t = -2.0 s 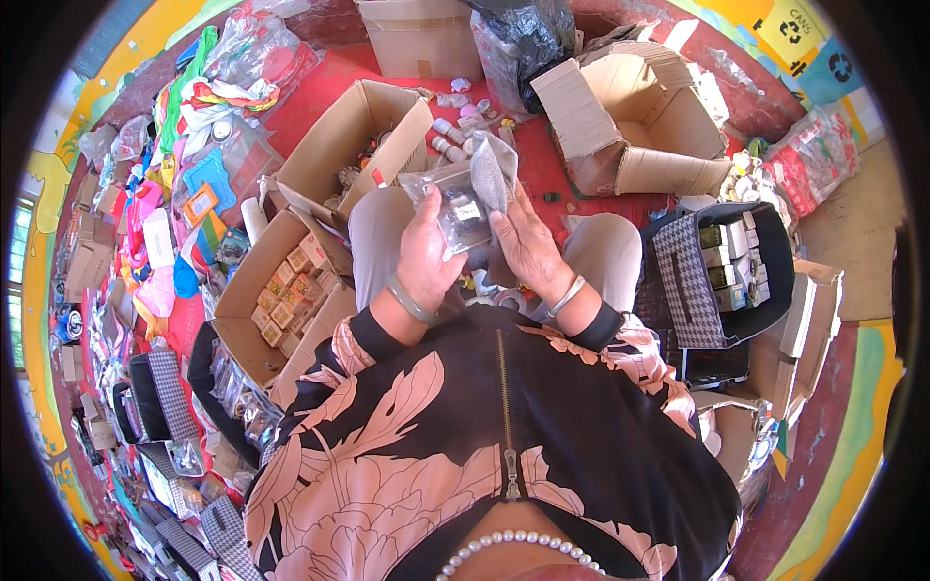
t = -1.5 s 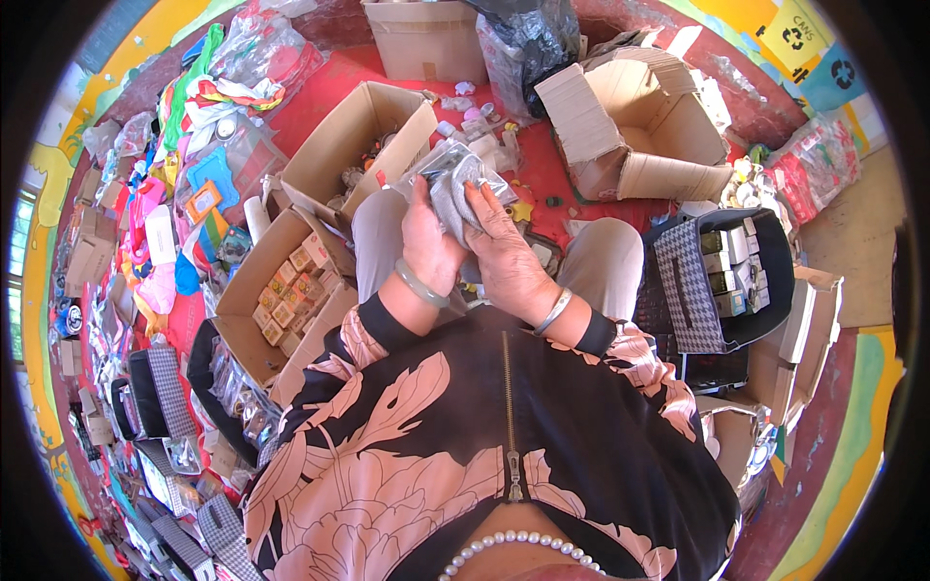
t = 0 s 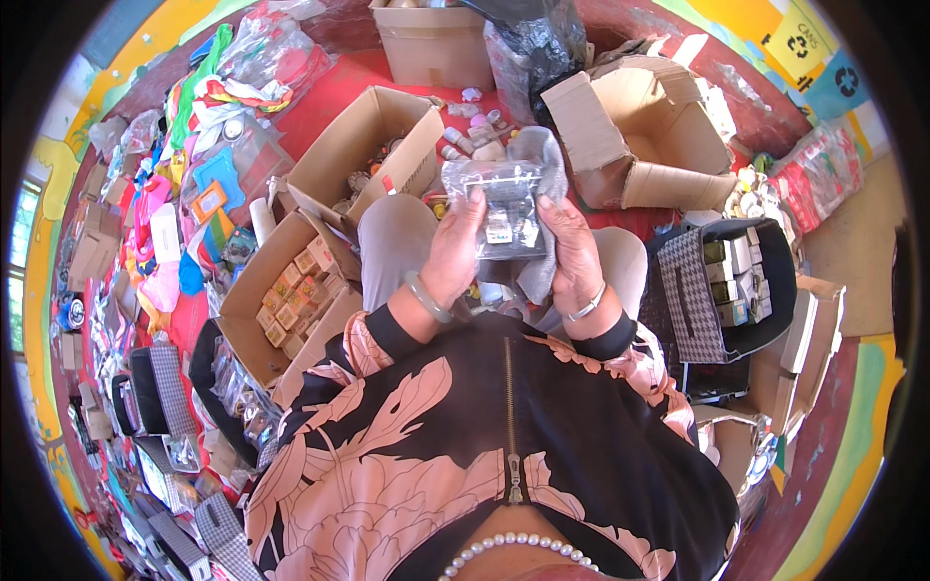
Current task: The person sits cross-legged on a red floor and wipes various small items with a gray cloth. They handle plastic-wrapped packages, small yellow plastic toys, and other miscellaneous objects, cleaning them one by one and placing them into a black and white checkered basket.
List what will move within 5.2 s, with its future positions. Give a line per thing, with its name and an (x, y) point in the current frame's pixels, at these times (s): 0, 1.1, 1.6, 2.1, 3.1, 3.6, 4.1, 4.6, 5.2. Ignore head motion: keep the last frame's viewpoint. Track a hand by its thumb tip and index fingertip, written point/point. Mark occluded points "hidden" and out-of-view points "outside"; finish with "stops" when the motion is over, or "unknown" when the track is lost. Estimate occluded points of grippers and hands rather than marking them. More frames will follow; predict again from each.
gray cloth: (546, 182) (492, 224) (473, 224) (507, 220) (573, 254) (649, 198) (639, 184) (628, 198) hidden
clear plastic-wrapped package: (498, 208) (199, 443) (327, 467) (330, 415) hidden hidden hidden hidden hidden
large empty cardboard box: (642, 134) (642, 134) (642, 134) (642, 134) (642, 134) (642, 134) (635, 131) (641, 139) (615, 151)
left hand: (474, 190)/(499, 183) (215, 470)/(197, 453) (336, 470)/(321, 464) (346, 414)/(327, 404) (345, 423)/(333, 416) (360, 418)/(354, 417) (397, 232)/(389, 236) (490, 165)/(480, 170) (534, 187)/(526, 189)
right hand: (545, 198)/(528, 186) (489, 178)/(480, 172) (469, 178)/(463, 180) (505, 174)/(498, 182) (601, 186)/(589, 183) (676, 190)/(670, 168) (646, 167)/(651, 158) (635, 170)/(636, 163) (603, 216)/(603, 218)

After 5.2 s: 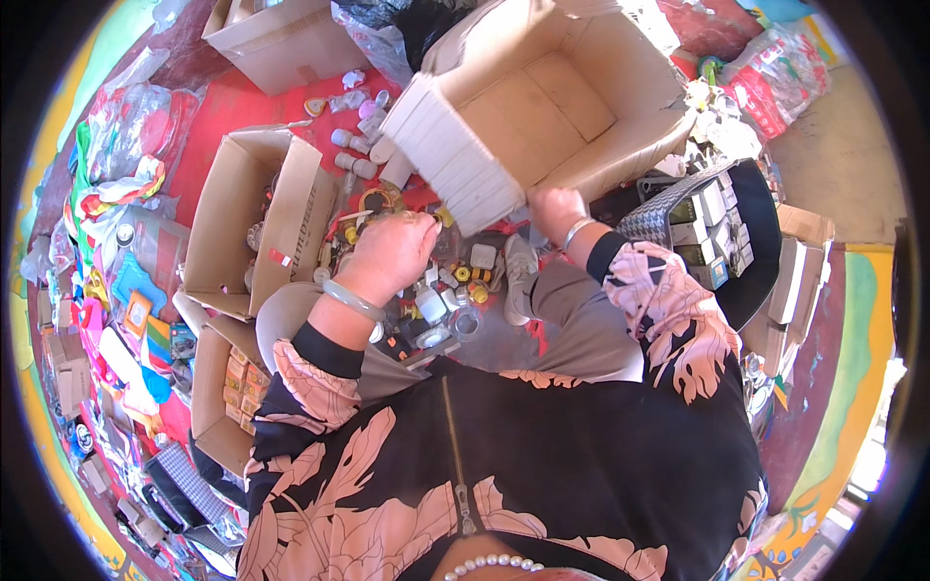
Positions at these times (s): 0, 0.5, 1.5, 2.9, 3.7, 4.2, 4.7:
gray cloth: hidden hidden (505, 241) (492, 221) hidden hidden (489, 259)
large empty cardboard box: (538, 109) (526, 101) (535, 96) (549, 83) (512, 71) (521, 76) (545, 88)
left hand: (433, 228)/(424, 229) (430, 237)/(419, 240) (269, 349)/(265, 339) (280, 399)/(275, 406) (301, 457)/(275, 453) (299, 467)/(277, 461) (299, 434)/(262, 430)
right hand: (538, 206)/(538, 206) (529, 208)/(531, 210) (493, 187)/(487, 180) (467, 180)/(467, 176) (393, 175)/(391, 178) (403, 191)/(399, 193) (473, 197)/(460, 195)

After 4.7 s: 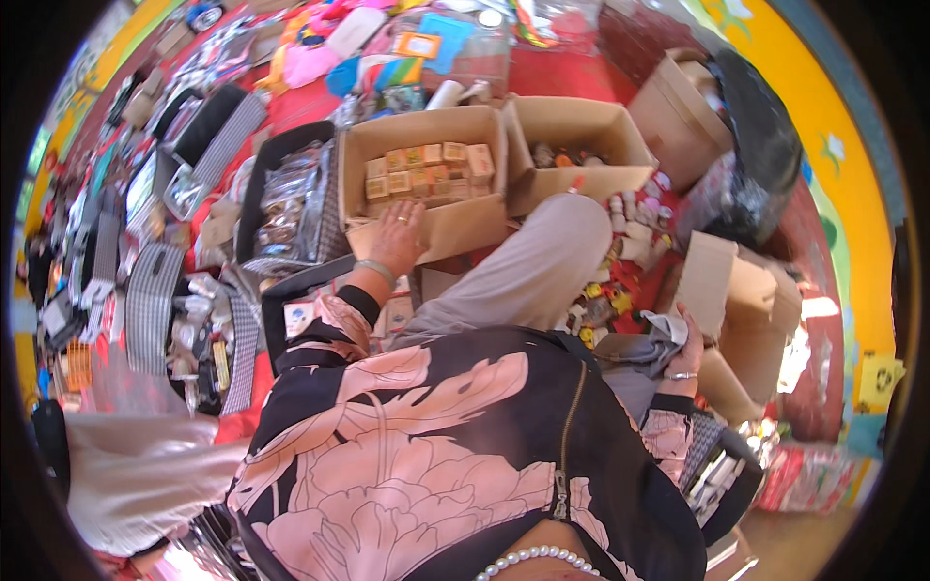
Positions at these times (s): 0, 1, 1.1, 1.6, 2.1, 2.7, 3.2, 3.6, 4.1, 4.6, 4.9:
gray cloth: (648, 343) (576, 333) (530, 363) (550, 301) (572, 213) hidden hidden hidden hidden hidden (498, 215)
black and white checkered basket: (151, 308) (151, 308) (151, 308) (151, 308) (151, 308) (152, 316) (157, 302) (157, 312) (163, 295) (148, 251) (208, 103)
left hand: (423, 244)/(419, 203) (408, 222)/(401, 216) (405, 223)/(399, 216) (375, 236)/(369, 226) (427, 221)/(431, 198) (147, 290)/(134, 296) (154, 280)/(134, 280) (147, 293)/(128, 306) (159, 275)/(146, 274) (166, 274)/(165, 274) (191, 200)/(182, 205)
right hand: (688, 311)/(679, 303) (550, 332)/(545, 335) (521, 360)/(516, 362) (514, 390)/(510, 392) (527, 249)/(529, 254) (381, 200)/(365, 160) (351, 206)/(364, 191) (352, 205)/(354, 194) (358, 203)/(361, 192) (356, 199)/(354, 170) (497, 220)/(502, 215)

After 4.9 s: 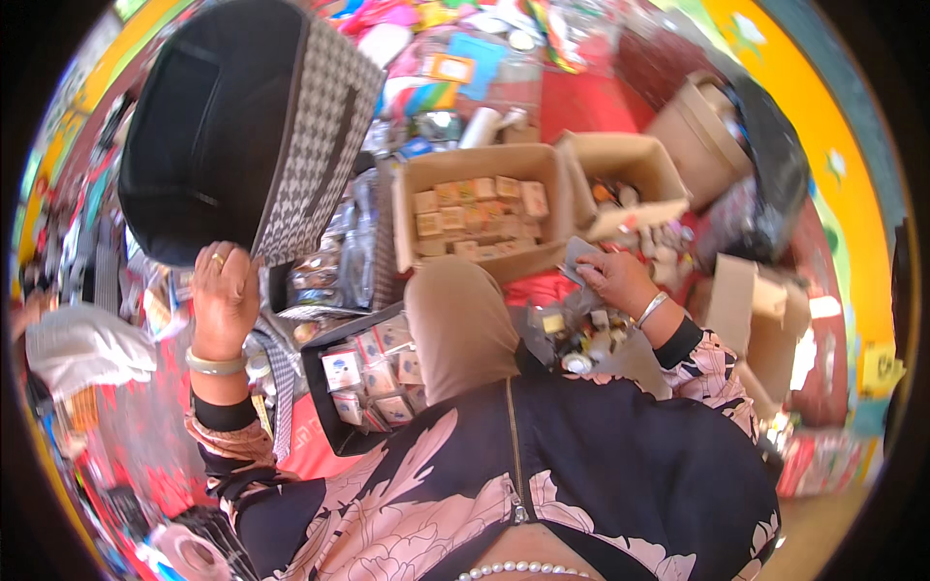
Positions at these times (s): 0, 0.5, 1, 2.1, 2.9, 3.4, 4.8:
gray cloth: (581, 264) (686, 351) (682, 392) (708, 347) (746, 377) (735, 321) (729, 323)
black and white checkered basket: (247, 134) (667, 113) (646, 159) (628, 157) stops
small yellow-capped bottle: hidden hidden hidden (639, 313) (649, 326) hidden (727, 319)
left hand: (255, 260)/(245, 269) (648, 169)/(647, 169) (644, 192)/(642, 178) (638, 325)/(631, 324) (648, 326)/(648, 323) (734, 321)/(735, 321) (720, 327)/(735, 315)
right hand: (583, 270)/(582, 263) (694, 330)/(689, 326) (696, 363)/(692, 361) (730, 343)/(726, 336) (767, 384)/(763, 373) (735, 335)/(747, 319) (746, 326)/(739, 322)

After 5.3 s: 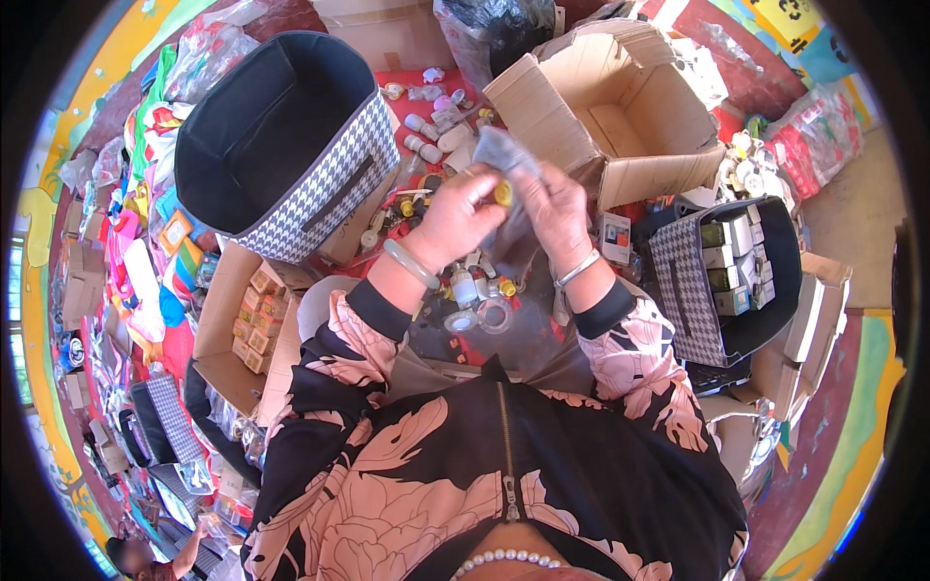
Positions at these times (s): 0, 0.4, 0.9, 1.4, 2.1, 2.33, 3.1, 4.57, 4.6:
gray cloth: (509, 177) (543, 188) (511, 185) (515, 215) (497, 175) (508, 171) (500, 172) (506, 213) (513, 208)
small yellow-capped bottle: (501, 193) (482, 160) (492, 182) (489, 188) (486, 196) (495, 199) (494, 190) (496, 201) (500, 199)
left hand: (506, 207)/(511, 177) (473, 162)/(478, 149) (492, 201)/(490, 179) (494, 224)/(507, 197) (481, 206)/(487, 173) (483, 210)/(498, 175) (495, 210)/(498, 177) (489, 224)/(498, 195) (490, 226)/(499, 199)
right hand: (516, 176)/(511, 169) (586, 141)/(564, 143) (506, 197)/(508, 168) (520, 179)/(528, 182) (490, 193)/(514, 179) (511, 179)/(523, 176) (503, 185)/(507, 169) (522, 170)/(526, 175) (531, 164)/(532, 173)

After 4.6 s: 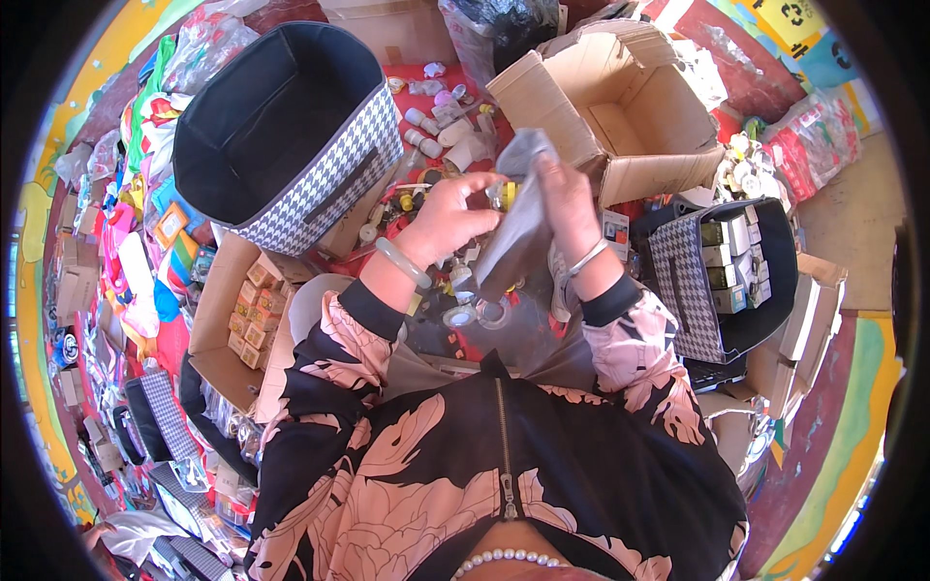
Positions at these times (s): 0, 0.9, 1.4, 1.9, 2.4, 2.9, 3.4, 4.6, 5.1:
gray cloth: (519, 203) (539, 194) (560, 193) (611, 204) (600, 209) (580, 174) (490, 177) (526, 181) (508, 204)
small yellow-capped bottle: (501, 195) (457, 124) (308, 120) stops
small yellow-capped bottle: hidden hidden hidden hidden (462, 225) (475, 141) hidden (494, 172) (488, 183)
left hand: (497, 220)/(506, 194) (408, 124)/(459, 125) (315, 96)/(351, 95) (473, 230)/(471, 222) (461, 227)/(457, 215) (456, 145)/(468, 125) (506, 190)/(510, 167) (500, 195)/(493, 163) (499, 204)/(493, 172)
right hand: (538, 159)/(537, 169) (581, 138)/(553, 139) (605, 144)/(583, 144) (656, 169)/(639, 158) (642, 171)/(624, 157) (642, 145)/(603, 131) (514, 171)/(511, 145) (552, 166)/(545, 131) (511, 182)/(514, 165)

